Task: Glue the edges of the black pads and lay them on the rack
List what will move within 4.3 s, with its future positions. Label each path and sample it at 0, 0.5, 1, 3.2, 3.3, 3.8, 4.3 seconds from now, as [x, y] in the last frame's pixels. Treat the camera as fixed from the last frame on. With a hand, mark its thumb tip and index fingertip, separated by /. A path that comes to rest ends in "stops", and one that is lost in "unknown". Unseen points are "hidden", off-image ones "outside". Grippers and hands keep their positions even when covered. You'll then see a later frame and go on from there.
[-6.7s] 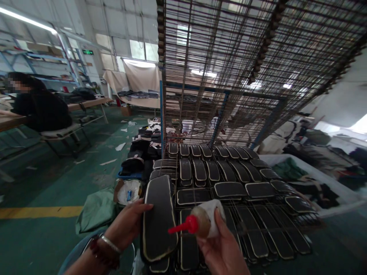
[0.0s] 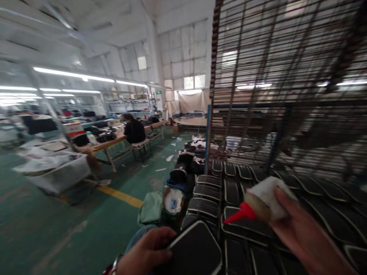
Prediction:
glue bottle with red nozzle: [265, 201] [265, 206] [263, 208] [269, 205] [270, 207] [267, 215] [258, 227]
black pad with pale edging: [192, 254] [205, 264] [206, 261] [203, 227] [203, 226] [203, 228] [197, 233]
left hand: [175, 261]/[181, 249] [181, 256]/[192, 247] [186, 254]/[196, 253] [193, 225]/[195, 218] [194, 225]/[195, 217] [197, 224]/[196, 216] [196, 217]/[193, 209]
right hand: [278, 191]/[269, 191] [278, 193]/[268, 187] [276, 197]/[267, 189] [282, 197]/[275, 196] [282, 197]/[277, 197] [280, 207]/[276, 203] [271, 219]/[266, 209]

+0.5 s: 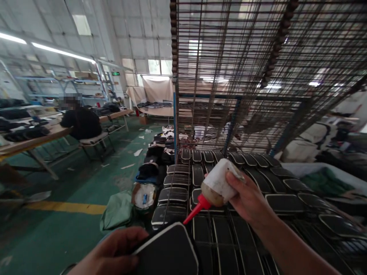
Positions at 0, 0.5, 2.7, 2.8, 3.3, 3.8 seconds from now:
glue bottle with red nozzle: [218, 186] [217, 188] [221, 183] [222, 184] [220, 191] [213, 204]
black pad with pale edging: [166, 256] [167, 253] [166, 219] [166, 219] [166, 221] [160, 227]
left hand: [139, 261]/[153, 245] [144, 258]/[157, 250] [155, 221]/[157, 213] [156, 221]/[158, 212] [160, 219]/[159, 210] [159, 212]/[156, 204]
right hand: [227, 173]/[221, 168] [226, 176]/[220, 170] [230, 174]/[226, 174] [230, 174]/[227, 174] [229, 183]/[226, 180] [222, 195]/[220, 187]

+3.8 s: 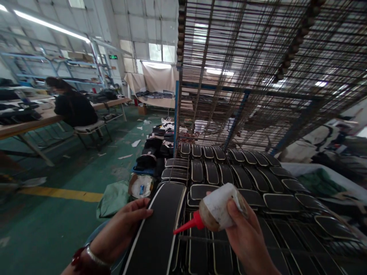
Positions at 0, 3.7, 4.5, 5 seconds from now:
glue bottle with red nozzle: [218, 209] [197, 212] [227, 171] [229, 176]
black pad with pale edging: [157, 231] [174, 196] [169, 211] [167, 212]
left hand: [156, 214]/[153, 204] [141, 212]/[143, 201] [161, 220]/[170, 204] [152, 223]/[164, 193]
right hand: [229, 200]/[225, 189] [201, 199]/[193, 196] [237, 161]/[231, 155] [238, 167]/[234, 161]

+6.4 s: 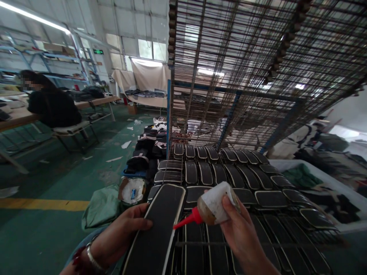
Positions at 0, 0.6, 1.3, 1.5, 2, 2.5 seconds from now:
glue bottle with red nozzle: [214, 205] [211, 229] [207, 238] [201, 210] [198, 216] [199, 222]
black pad with pale edging: [156, 231] [151, 243] [147, 229] [157, 233] [164, 233] [162, 224]
left hand: [156, 225]/[166, 208] [153, 221]/[159, 208] [143, 213]/[145, 209] [153, 222]/[154, 212] [158, 232]/[166, 213] [157, 224]/[167, 205]
right hand: [225, 197]/[220, 188] [225, 224]/[217, 204] [219, 230]/[214, 214] [212, 201]/[206, 197] [206, 206]/[203, 193] [211, 210]/[207, 199]

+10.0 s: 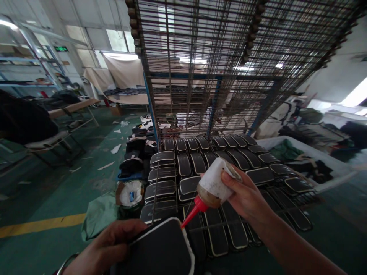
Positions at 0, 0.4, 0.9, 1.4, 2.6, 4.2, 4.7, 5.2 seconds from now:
glue bottle with red nozzle: [216, 184] [219, 188] [220, 179] [214, 187] [203, 233] [208, 205] [208, 212] [189, 226]
black pad with pale edging: [156, 252] [151, 245] [152, 230] [150, 234] [138, 244] [146, 224] [143, 224] hidden
left hand: [133, 252]/[152, 236] [129, 239]/[142, 223] [134, 239]/[144, 218] [138, 242]/[143, 217] [131, 223]/[134, 207] [133, 230]/[124, 223] [131, 232]/[120, 224] unknown
right hand: [222, 172]/[217, 166] [226, 175]/[219, 168] [228, 169]/[226, 166] [223, 177]/[221, 174] [213, 226]/[207, 202] [217, 202]/[217, 183] [216, 207]/[216, 189] [198, 211]/[185, 210]

